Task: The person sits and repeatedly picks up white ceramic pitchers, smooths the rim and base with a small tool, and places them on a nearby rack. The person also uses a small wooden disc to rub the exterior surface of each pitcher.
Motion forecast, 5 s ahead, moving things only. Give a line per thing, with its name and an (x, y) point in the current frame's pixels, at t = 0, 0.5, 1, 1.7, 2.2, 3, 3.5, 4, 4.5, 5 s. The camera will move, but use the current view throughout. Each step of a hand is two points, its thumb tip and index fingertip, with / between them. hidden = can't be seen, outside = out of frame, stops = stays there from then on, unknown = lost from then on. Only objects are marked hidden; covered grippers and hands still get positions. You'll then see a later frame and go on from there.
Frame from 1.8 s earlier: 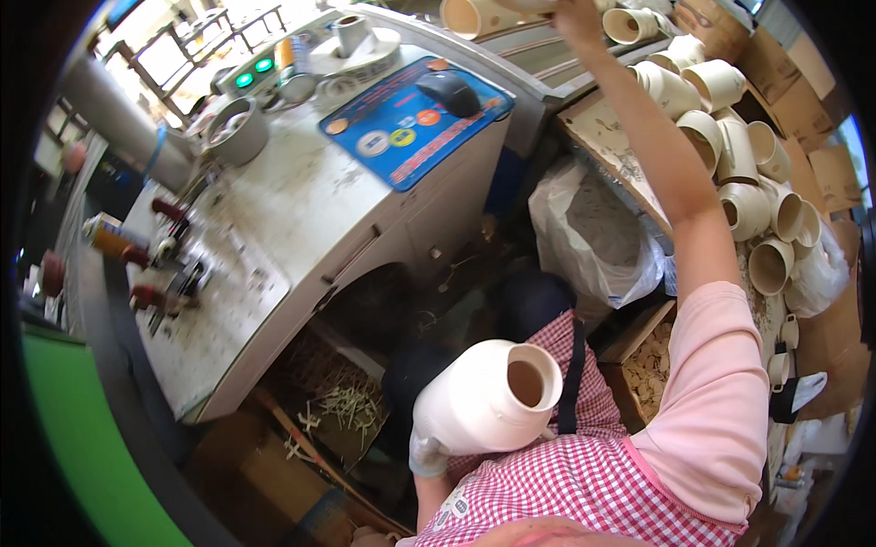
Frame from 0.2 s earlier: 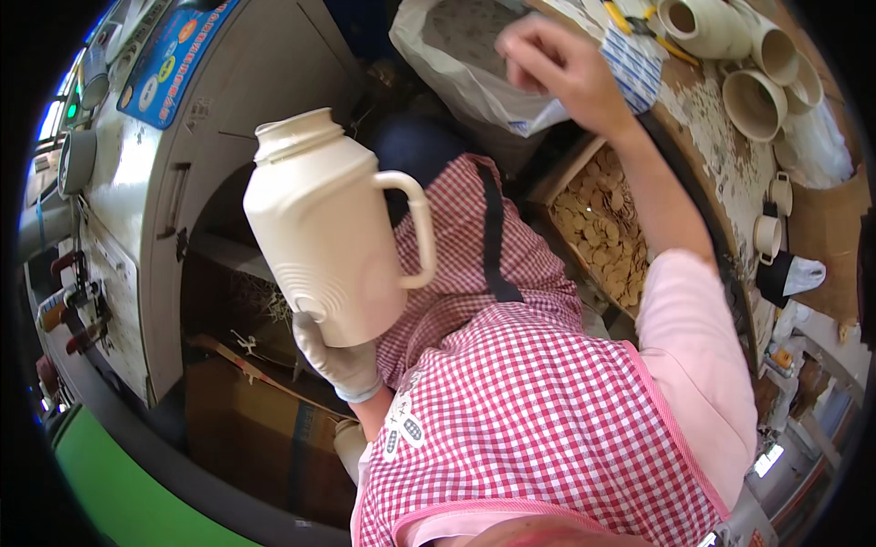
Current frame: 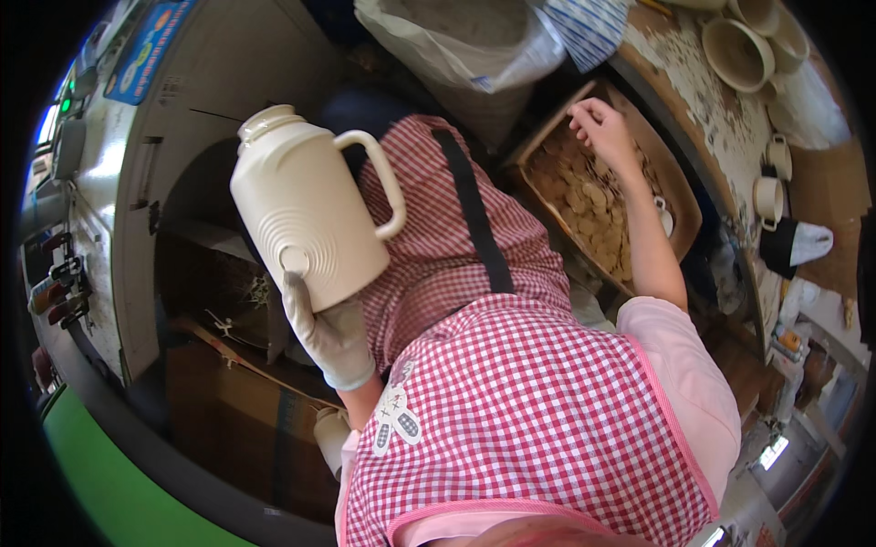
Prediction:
cream pitcher with handle: (309, 212) (310, 215) (313, 217) (312, 223) (321, 225) (303, 221) (299, 206) (279, 217) (310, 231) (310, 237)
small wooden disc: hidden hidden (344, 237) (352, 245) (367, 248) (327, 260) (307, 244) (271, 266) (320, 230) (319, 229)
yellow-handled trimming knife: hidden outside outside outside outside hidden hidden outside (350, 235) (349, 245)
left hand: (284, 286)/(287, 252) (307, 274)/(305, 240) (324, 271)/(324, 233) (352, 261)/(336, 237) (367, 265)/(348, 246) (340, 286)/(300, 264) (323, 247)/(291, 227) (269, 279)/(259, 248) (338, 267)/(312, 243) (337, 269)/(311, 242)
right hand: (572, 108)/(569, 113) (570, 149)/(574, 132) (362, 242)/(351, 227) (353, 239)/(356, 226) (370, 245)/(382, 237) (333, 249)/(365, 217) (377, 161)/(383, 133) outside (374, 235)/(330, 216) (378, 245)/(331, 233)

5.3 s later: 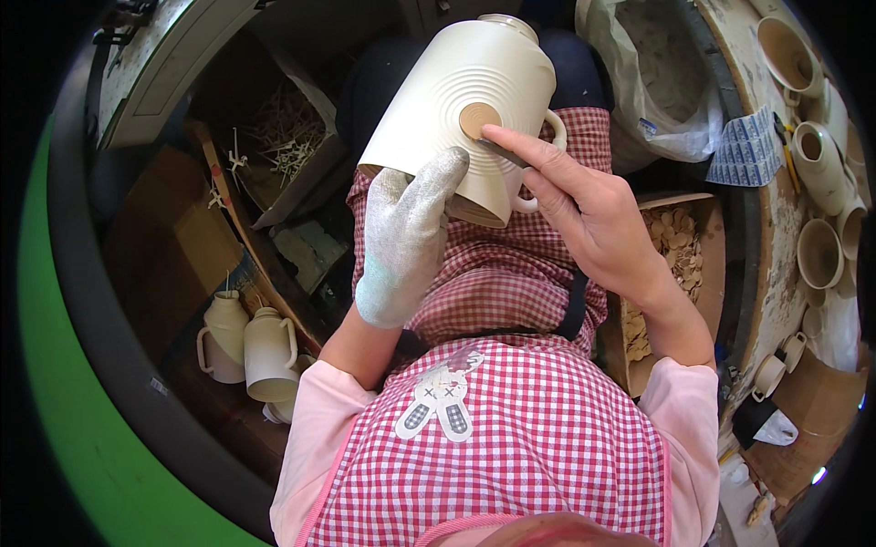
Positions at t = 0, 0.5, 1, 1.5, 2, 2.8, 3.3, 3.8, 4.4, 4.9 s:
cream pitcher with handle: (463, 118) (465, 114) (485, 126) (413, 81) hidden hidden hidden hidden hidden hidden
cream pitcher with handle: (226, 338) (226, 338) (226, 338) (226, 338) (226, 338) (226, 338) (220, 335) (314, 283) (367, 85) (377, 142)
small wooden disc: (479, 120) (481, 105) (438, 133) (377, 125) hidden hidden hidden hidden hidden hidden
yellow-handled trimming knife: (509, 156) (622, 132) (689, 125) (612, 30) (558, 55) (575, 101) (688, 151) (603, 162) (686, 193) (522, 172)
cross-shaped plastic sprue: hidden hidden hidden hidden hidden hidden hidden (238, 271) (365, 174) (479, 255)
left hand: (473, 191)/(459, 129) (478, 150)/(486, 126) (427, 167)/(434, 131) (220, 153)/(233, 112) unknown
right hand: (530, 180)/(496, 129) (548, 188)/(502, 126) (667, 93)/(653, 69) outside (549, 30)/(527, 48) (579, 27)/(548, 43) (713, 111)/(678, 98) (586, 125)/(549, 90) (692, 158)/(644, 117) (495, 178)/(527, 186)

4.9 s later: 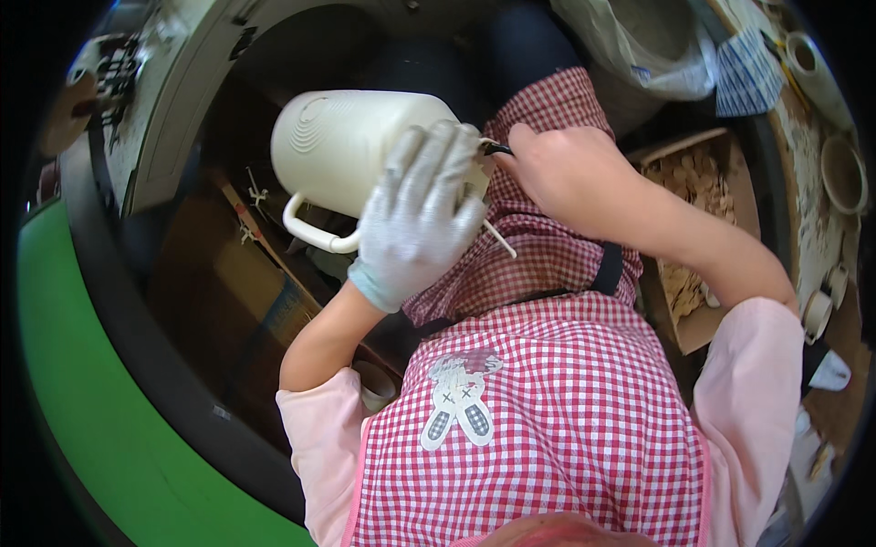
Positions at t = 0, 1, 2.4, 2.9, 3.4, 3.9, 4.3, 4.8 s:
cream pitcher with handle: (370, 153) (214, 226) (332, 211) (408, 254) (406, 174) (406, 162) (791, 155) (434, 99)
yellow-handled trimming knife: (501, 149) hidden outside stops
translucent plastic ring: hidden hidden (585, 94) (503, 170) (409, 182) hidden hidden hidden
left hand: (467, 202)/(460, 196) (183, 268)/(161, 289) (432, 221)/(254, 122) (472, 210)/(307, 116) (481, 217)/(371, 113) (492, 227)/(373, 125) (345, 175)/(233, 167) (393, 202)/(377, 171)
right hand: (494, 158)/(528, 159) outside (613, 91)/(602, 75) (540, 242)/(489, 161) (469, 226)/(420, 195) (468, 226)/(429, 211) outside/(487, 3) (674, 163)/(677, 168)

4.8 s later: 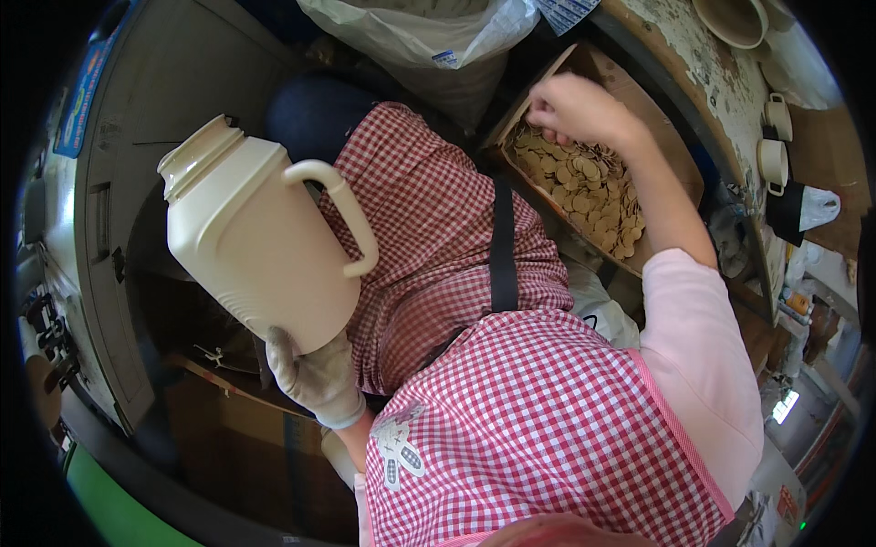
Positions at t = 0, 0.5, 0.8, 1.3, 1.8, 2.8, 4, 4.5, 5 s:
cream pitcher with handle: (263, 239) (270, 226) (278, 225) (283, 225) (284, 232) (241, 224) (241, 229) (244, 228) (224, 238)
small wooden disc: hidden (549, 118) (324, 250) (318, 261) (336, 259) (254, 273) (242, 266) (240, 244) (221, 253)
yellow-handled trimming knife: outside outside outside outside hidden hidden (250, 294) (321, 247) (327, 272)
left hand: (292, 329)/(273, 302) (278, 315)/(255, 288) (301, 286)/(308, 245) (315, 286)/(319, 245) (328, 274)/(303, 255) (258, 282)/(238, 256) (268, 287)/(231, 261) (265, 251)/(231, 224) (228, 266)/(213, 233)
right hand: (532, 117)/(539, 119) (552, 124)/(548, 118) (326, 236)/(320, 228) (318, 259)/(337, 249) (318, 260)/(349, 206) outside (303, 277)/(249, 252) (319, 197)/(280, 166) (316, 210)/(281, 188)

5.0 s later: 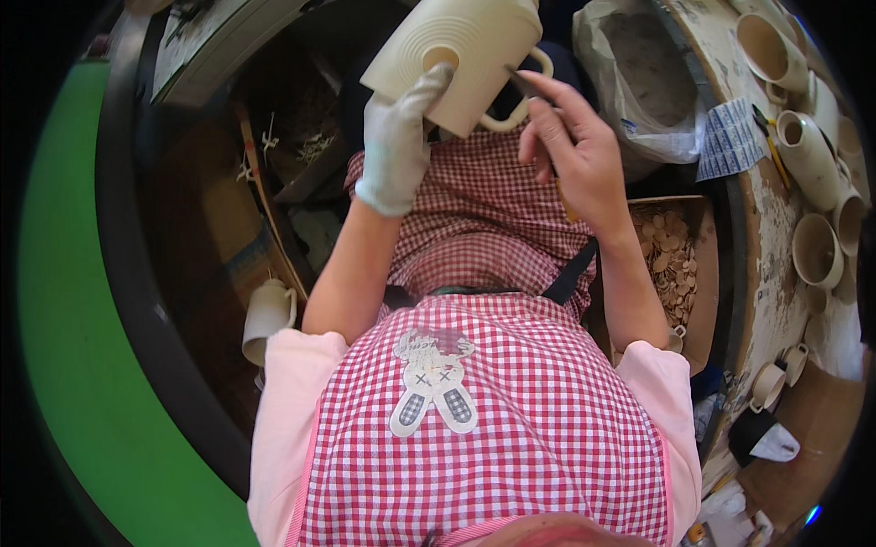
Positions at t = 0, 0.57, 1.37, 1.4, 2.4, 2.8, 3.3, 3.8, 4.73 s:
cream pitcher with handle: (454, 57) (442, 76) (437, 69) (439, 62) outside (87, 119) hidden hidden (149, 3)
small wooden disc: (439, 62) (463, 82) (472, 48) (474, 51) (364, 18) (77, 126) hidden hidden hidden
yellow-handled trimming knife: (545, 123) (461, 75) (574, 179) (570, 172) outside hidden outside outside hidden
left hand: (443, 69)/(442, 49) (441, 99)/(450, 85) (456, 68)/(468, 68) (454, 67)/(466, 63) (227, 67)/(253, 42) (127, 152)/(104, 147) unknown
right hand: (535, 106)/(519, 78) (498, 119)/(466, 80) (495, 93)/(476, 48) (495, 89)/(478, 44) outside unknown

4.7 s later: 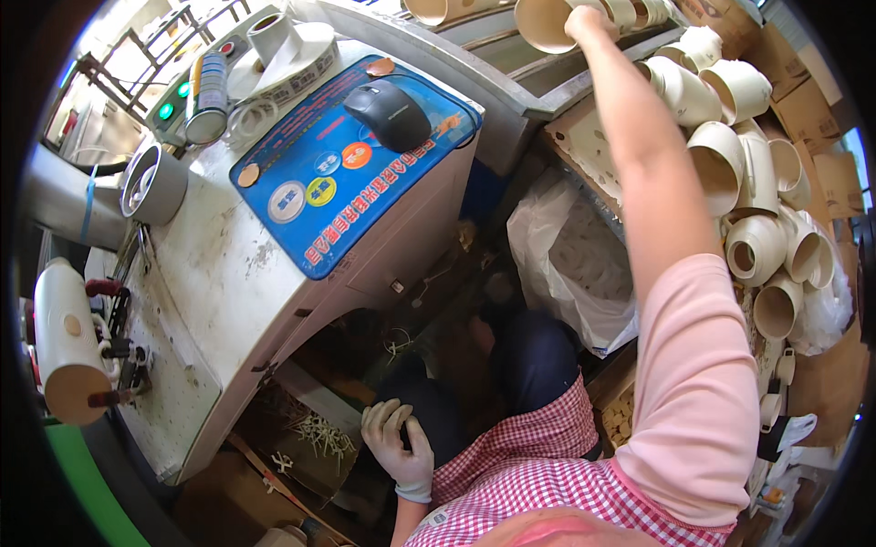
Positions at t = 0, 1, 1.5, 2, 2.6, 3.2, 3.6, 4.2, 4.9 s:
cream pitcher with handle: hidden (297, 530) (297, 530) (323, 518) (496, 508) outside outside (430, 525) (277, 528)
yellow-handled trimming knife: hidden (634, 122) (574, 460) (459, 489) (564, 455) (502, 502) (478, 516) (569, 492) (655, 356)
cross-shaped plastic sprue: hidden hidden (289, 542) (339, 538) (467, 502) outside outside (529, 538) hidden
left hand: (409, 419)/(408, 411) (409, 413)/(407, 404) (333, 528)/(317, 528) outside (501, 496)/(474, 483) outside outside (512, 529)/(504, 519) (257, 538)/(226, 543)
right hand: (562, 11)/(577, 9) (599, 52)/(600, 71) (561, 423)/(548, 427) (433, 471)/(412, 470) (562, 443)/(543, 418) (527, 515)/(521, 499) (498, 518)/(499, 505) (526, 504)/(557, 509) (682, 217)/(690, 207)

